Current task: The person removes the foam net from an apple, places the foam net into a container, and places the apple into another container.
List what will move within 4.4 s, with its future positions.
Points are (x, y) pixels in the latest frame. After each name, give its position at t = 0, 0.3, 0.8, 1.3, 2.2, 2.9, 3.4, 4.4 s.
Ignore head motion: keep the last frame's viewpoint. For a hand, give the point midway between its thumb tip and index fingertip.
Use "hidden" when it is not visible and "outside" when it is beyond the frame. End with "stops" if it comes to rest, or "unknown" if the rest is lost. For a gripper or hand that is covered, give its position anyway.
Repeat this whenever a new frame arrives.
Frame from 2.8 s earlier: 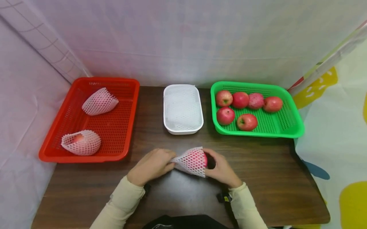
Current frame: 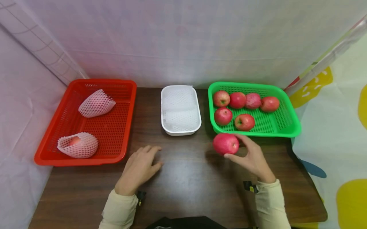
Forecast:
red apple: (225, 144) (262, 118) (262, 123) stops
mottled pink-red apple: (98, 104) (98, 104) (98, 104) (98, 104) (98, 104) (101, 104) (102, 103) (147, 135)
white foam net: (96, 104) (96, 104) (96, 104) (96, 104) (96, 104) (101, 104) (104, 103) (149, 135)
left hand: (160, 155) (161, 157) (160, 159) (159, 160) (161, 161) (102, 96) (103, 103) (146, 136)
right hand: (227, 144) (260, 120) (260, 123) (257, 124) (207, 152) (209, 153) stops

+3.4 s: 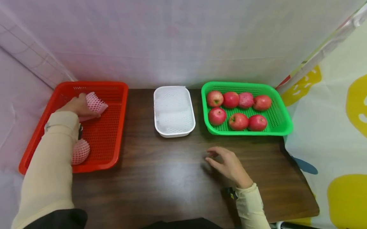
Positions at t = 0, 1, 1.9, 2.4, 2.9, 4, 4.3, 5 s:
mottled pink-red apple: (92, 106) (139, 138) (166, 165) (171, 165) (177, 167) (194, 159) stops
white foam net: (93, 106) (142, 138) (167, 164) (172, 165) (178, 167) (170, 157) (162, 117) (175, 108)
left hand: (92, 106) (138, 139) (166, 165) (170, 165) (175, 166) (156, 160) (149, 121) (168, 110)
right hand: (205, 155) (203, 156) (198, 160) (181, 166) (180, 165) (194, 159) stops

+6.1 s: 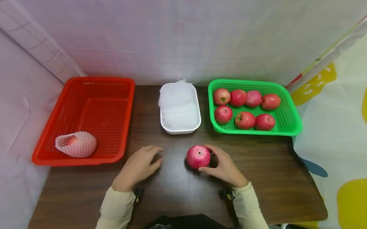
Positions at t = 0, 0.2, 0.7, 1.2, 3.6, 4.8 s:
mottled pink-red apple: (198, 157) (209, 149) (264, 106) (254, 110) stops
light red apple: (78, 144) (78, 144) (78, 144) (78, 144) hidden (164, 157)
white foam net: (76, 145) (76, 145) (76, 145) (76, 145) hidden (165, 157)
left hand: (162, 154) (161, 158) (162, 160) (160, 163) unknown
right hand: (200, 157) (211, 149) (261, 106) (255, 112) (212, 152) (210, 154)

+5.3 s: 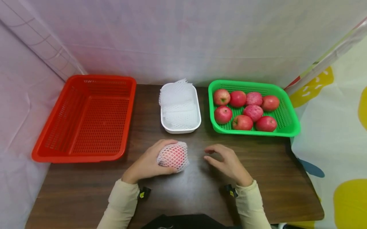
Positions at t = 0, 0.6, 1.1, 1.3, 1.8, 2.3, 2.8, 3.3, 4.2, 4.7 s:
light red apple: (173, 156) (183, 157) (190, 158) (193, 158) (205, 153) (222, 148) (215, 152) (213, 153) (213, 152) (231, 133)
white foam net: (173, 156) (183, 158) (186, 159) (188, 159) (191, 154) (187, 143) (178, 89) (181, 109) (177, 102) (177, 102)
left hand: (176, 155) (184, 156) (185, 157) (183, 157) (175, 153) (171, 140) (166, 94) (173, 116) (168, 147) (167, 151)
right hand: (203, 155) (190, 158) (191, 158) (193, 158) (202, 154) (220, 148) (215, 151) (212, 152) (213, 151) (226, 137)

